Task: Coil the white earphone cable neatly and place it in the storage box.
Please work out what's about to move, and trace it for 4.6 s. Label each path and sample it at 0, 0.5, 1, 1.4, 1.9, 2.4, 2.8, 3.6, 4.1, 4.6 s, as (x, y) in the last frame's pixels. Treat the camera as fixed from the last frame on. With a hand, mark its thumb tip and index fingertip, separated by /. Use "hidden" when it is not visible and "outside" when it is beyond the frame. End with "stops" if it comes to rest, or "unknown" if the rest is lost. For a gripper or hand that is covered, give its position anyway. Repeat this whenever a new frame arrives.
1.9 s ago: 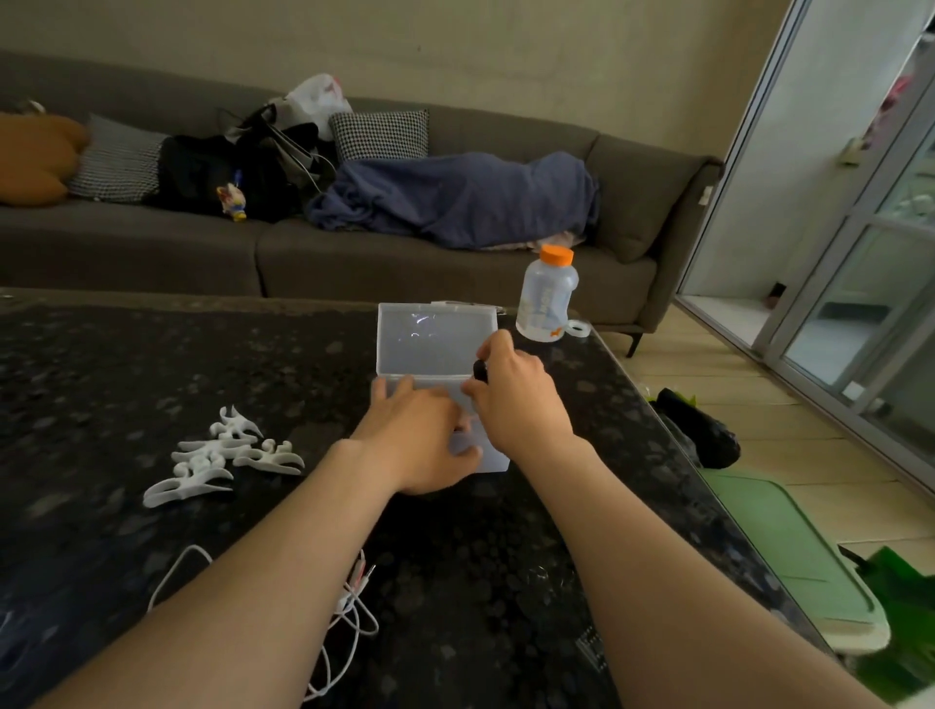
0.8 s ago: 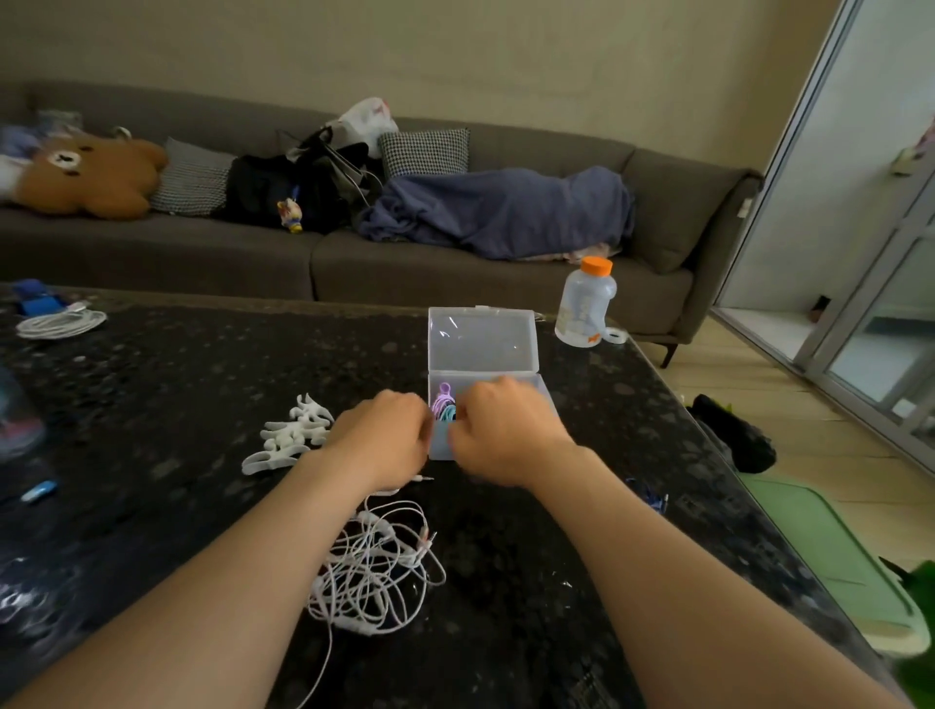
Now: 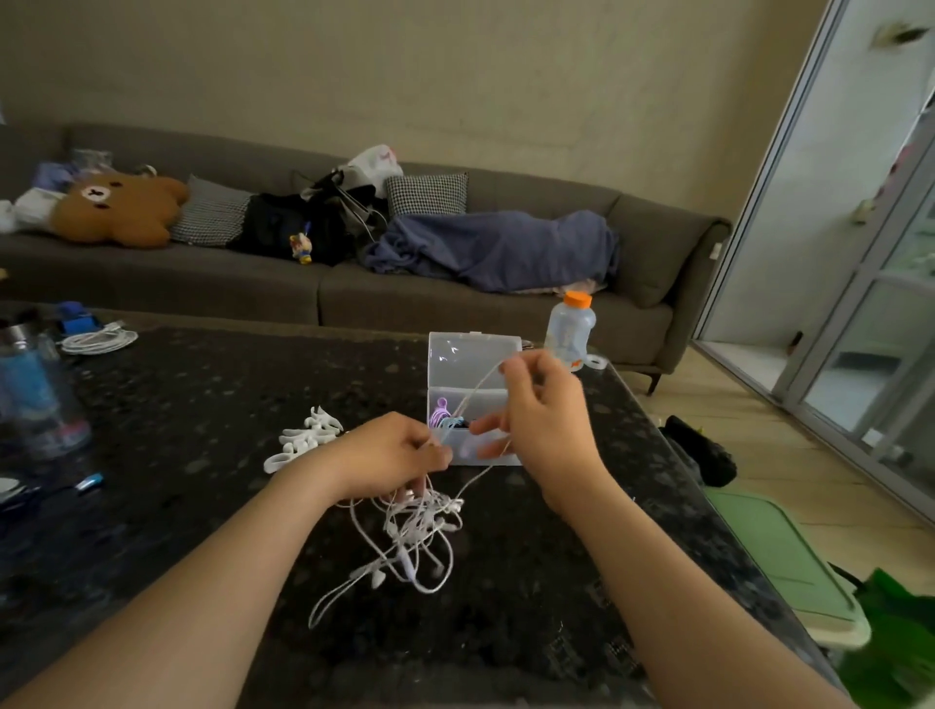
white wired earphones: (424, 512) (473, 486) (449, 490) (446, 474) (433, 502) (444, 498) (454, 503) (459, 500) stops
white wired earphones: (406, 532) (453, 507) (433, 504) (428, 488) (412, 509) (409, 512) (410, 510) (411, 507) (417, 508) (428, 506)
left hand: (455, 453)/(445, 468) (451, 412)/(451, 446) (399, 359)/(426, 380) (323, 340)/(358, 349) (425, 338)/(444, 366) (475, 420)/(457, 413) (418, 428)/(444, 426) (454, 422)/(459, 441) (400, 477)/(396, 462) (417, 442)/(428, 438)
right hand: (510, 359)/(502, 366) (577, 332)/(570, 338) (554, 431)/(563, 433) (562, 475)/(580, 470) (482, 455)/(504, 424) (529, 331)/(497, 357) (566, 341)/(541, 367) (458, 413)/(460, 440) (471, 396)/(458, 416) (514, 438)/(532, 427)

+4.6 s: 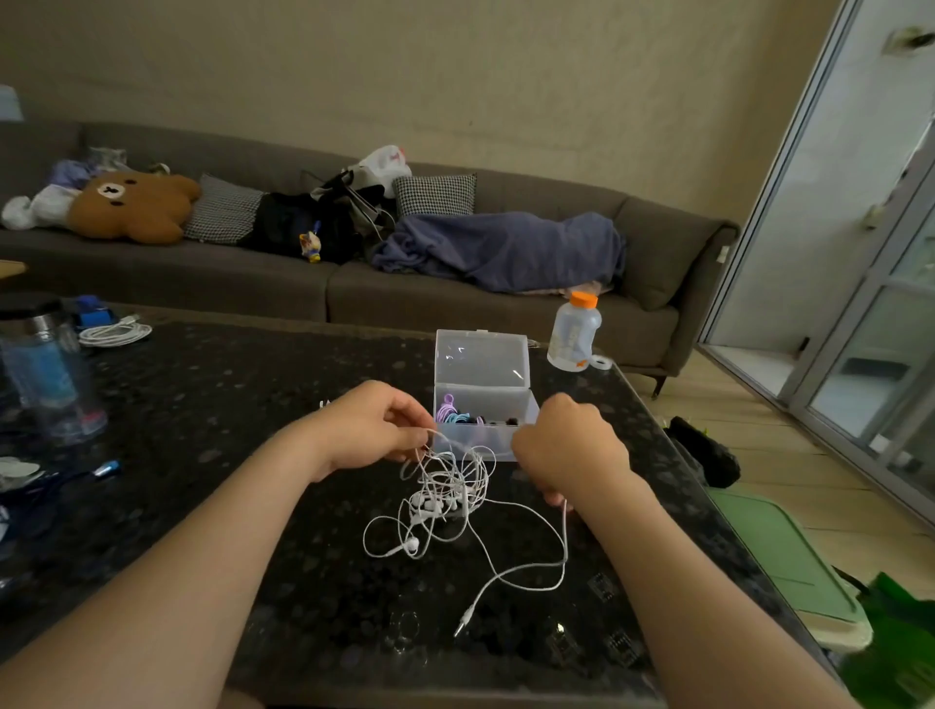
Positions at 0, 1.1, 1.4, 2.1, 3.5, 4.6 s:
white wired earphones: (467, 490) (485, 486) (489, 491) (482, 503) (430, 437) (471, 503)
white wired earphones: (434, 497) (407, 492) (404, 492) (420, 492) (418, 444) (453, 503)
left hand: (425, 435)/(435, 431) (430, 373)/(439, 375) (419, 408)/(416, 443) (444, 385)/(444, 411) (405, 374)/(406, 395) (478, 413)/(501, 410)
right hand: (519, 432)/(537, 422) (608, 321)/(593, 329) (662, 289)/(621, 298) (549, 438)/(564, 421) (401, 470)/(429, 461) (477, 374)/(463, 397)

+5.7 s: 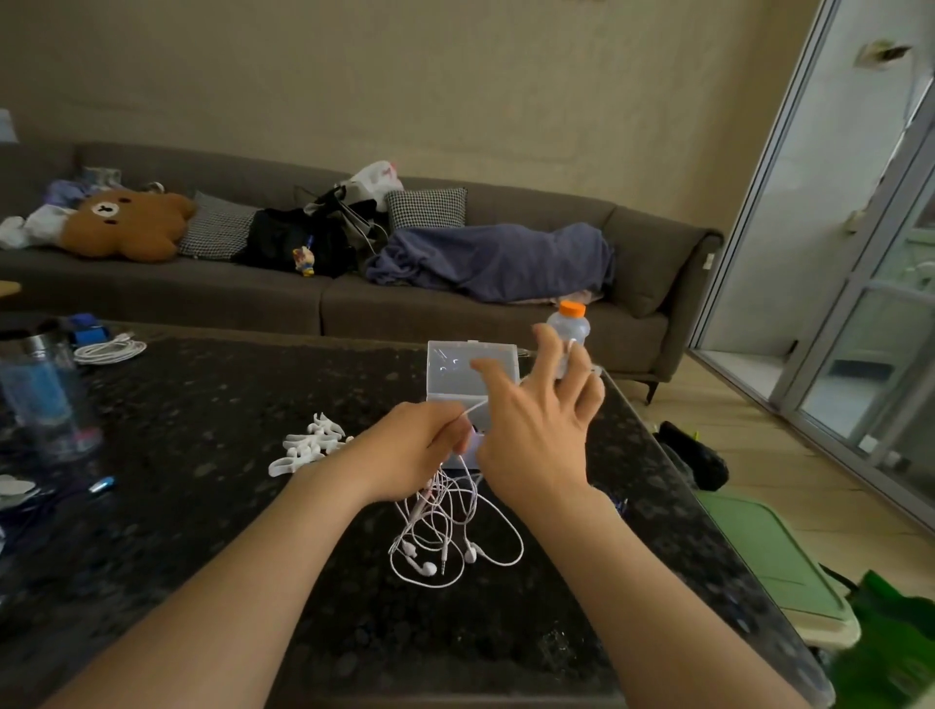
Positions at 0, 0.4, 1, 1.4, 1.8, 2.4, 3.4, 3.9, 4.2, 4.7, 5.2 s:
white wired earphones: (460, 504) (452, 489) (453, 479) (454, 478) (502, 402) (487, 478) (477, 573) (481, 575) (501, 528) (513, 520) (524, 506)
white wired earphones: (432, 523) (427, 518) (429, 505) (422, 506) (416, 518) (433, 526) (399, 538) (396, 542) (398, 534) (403, 500) (410, 496)
left hand: (467, 418)/(462, 453) (444, 408)/(434, 443) (444, 406)/(449, 427) (433, 415)/(437, 442) (417, 439)/(428, 464) (442, 459)/(464, 470) (411, 496)/(448, 468) (408, 488)/(436, 467) (405, 483)/(422, 458) (413, 431)/(403, 435) (448, 403)/(432, 433)
right hand: (474, 426)/(477, 359) (525, 353)/(513, 365) (449, 407)/(495, 374) (446, 424)/(457, 397) (572, 307)/(557, 315) (562, 328)/(552, 327) (532, 455)/(540, 423) (449, 546)/(467, 543) (464, 472)/(462, 491) (475, 431)/(471, 417) (574, 329)/(550, 348)

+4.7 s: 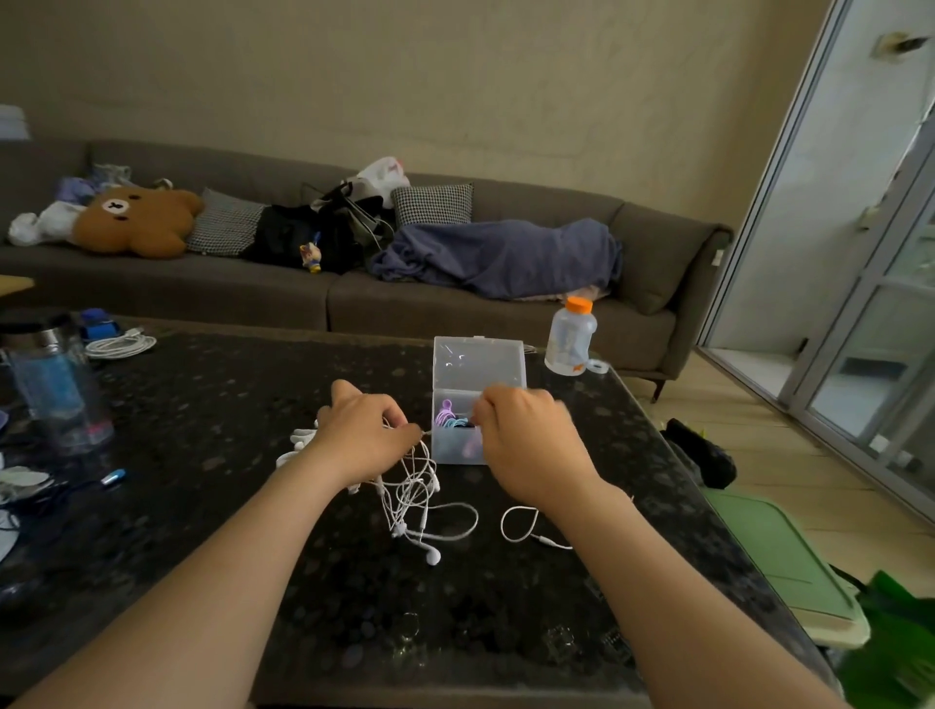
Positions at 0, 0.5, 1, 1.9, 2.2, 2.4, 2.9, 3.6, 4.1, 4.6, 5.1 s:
white wired earphones: (519, 515) (530, 501) (530, 490) (532, 500) (506, 543) (507, 546) (526, 518) (518, 512) stops
white wired earphones: (409, 494) (416, 490) (504, 514) (428, 518) (429, 518) (426, 519) (432, 492) (434, 484) (437, 480) (421, 479) (434, 484)
left hand: (419, 426)/(409, 429) (454, 398)/(438, 427) (434, 468)/(441, 436) (456, 419)/(466, 452) (477, 421)/(479, 460) (473, 431)/(467, 462) (445, 431)/(457, 414) (459, 427)/(461, 406) (449, 410)/(455, 408) (438, 387)/(443, 400) (452, 410)/(459, 414)
right hand: (481, 426)/(477, 413) (581, 324)/(556, 342) (548, 317)/(552, 320) (537, 406)/(536, 373) (475, 415)/(444, 387) (472, 437)/(457, 420) (491, 422)/(493, 410) (450, 427)/(460, 431) (457, 420)/(472, 420) (444, 405)/(470, 433) (456, 418)/(473, 419)

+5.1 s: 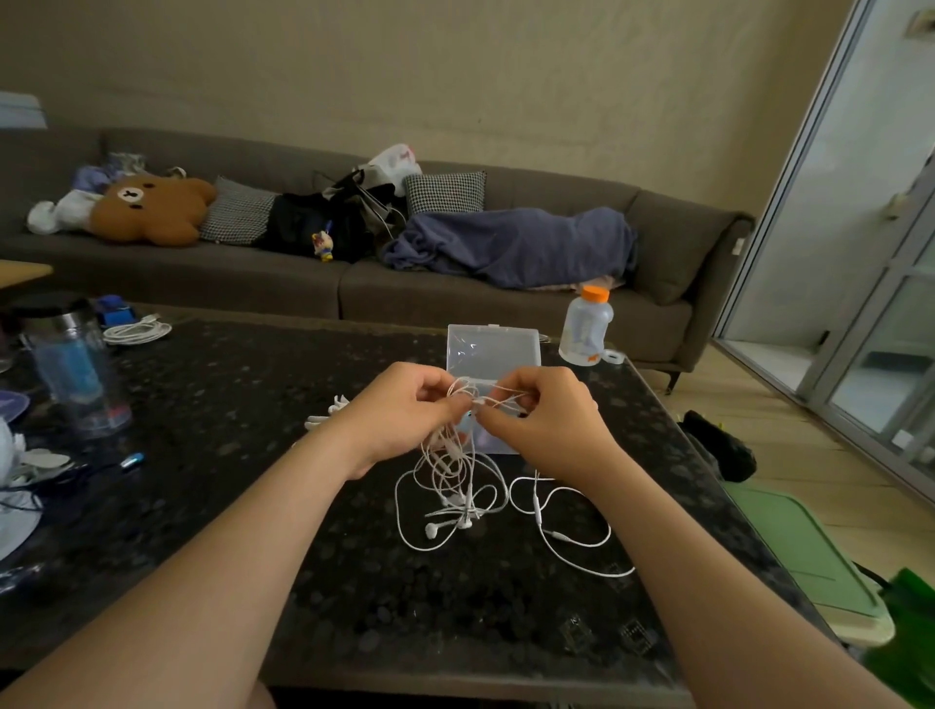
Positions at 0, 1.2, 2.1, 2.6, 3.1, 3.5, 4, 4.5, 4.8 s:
white wired earphones: (536, 507) (574, 495) (518, 492) (515, 487) (520, 485) (531, 486) (530, 488) (526, 498) (523, 493)
white wired earphones: (450, 472) (432, 495) (409, 500) (398, 480) (417, 474) (411, 490) (421, 489) (441, 496) (432, 491)
left hand: (469, 398)/(475, 402) (461, 439)/(463, 412) (452, 382)/(463, 422) (480, 386)/(474, 404) (458, 384)/(472, 391) (462, 393)/(462, 416) (481, 394)/(451, 415) (524, 394)/(522, 396) (509, 388)/(500, 396)
right hand: (473, 406)/(490, 407) (516, 368)/(529, 341) (562, 326)/(534, 358) (562, 322)/(544, 372) (556, 335)/(550, 347) (581, 345)/(583, 336) (577, 343)/(580, 331) (568, 377)/(577, 357) (586, 360)/(588, 345)

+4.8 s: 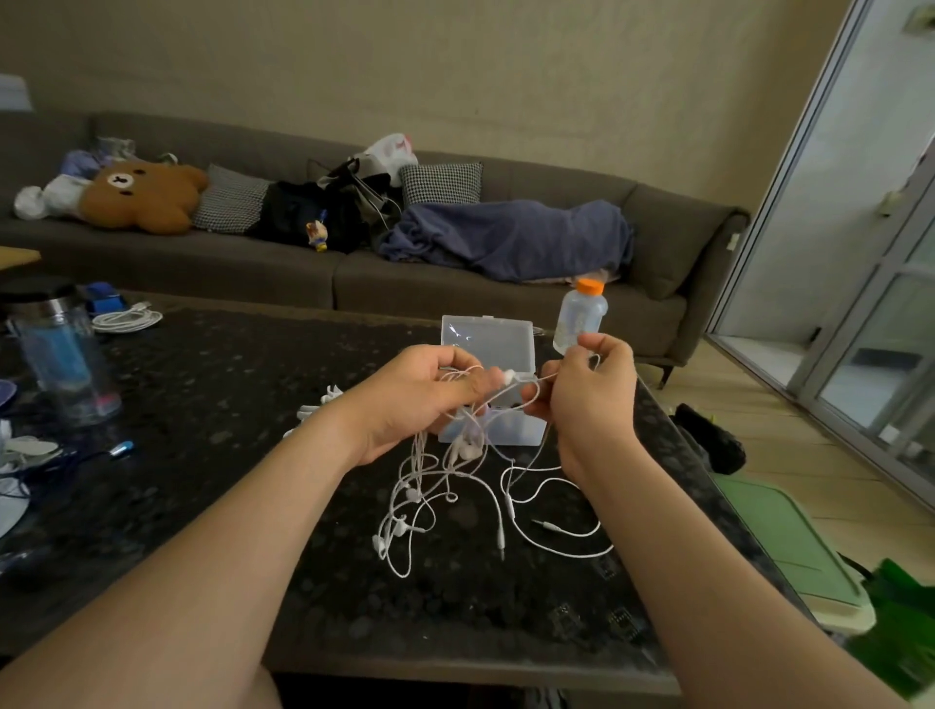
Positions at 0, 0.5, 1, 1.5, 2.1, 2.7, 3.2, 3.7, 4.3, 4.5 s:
white wired earphones: (514, 482) (522, 484) (523, 486) (518, 493) (551, 465) (548, 458) (524, 467) (524, 474) stops
white wired earphones: (424, 479) (425, 479) (410, 463) (407, 465) (381, 491) (414, 483) (414, 486) (442, 489) (360, 505) (357, 515)
left hand: (502, 378)/(493, 386) (494, 395)/(496, 403) (464, 340)/(467, 346) (450, 334)/(456, 342) (464, 433)/(452, 411) (463, 407)/(484, 411) (487, 402)/(487, 400) (478, 398)/(480, 414) (413, 432)/(396, 454) (451, 463)/(444, 409)
right hand: (579, 351)/(581, 336) (568, 350)/(572, 332) (546, 384)/(559, 363) (454, 424)/(448, 432) (609, 320)/(591, 320) (575, 322)/(536, 325) (498, 408)/(499, 410) (487, 410)/(496, 412) (491, 364)/(500, 374) (485, 390)/(488, 402)

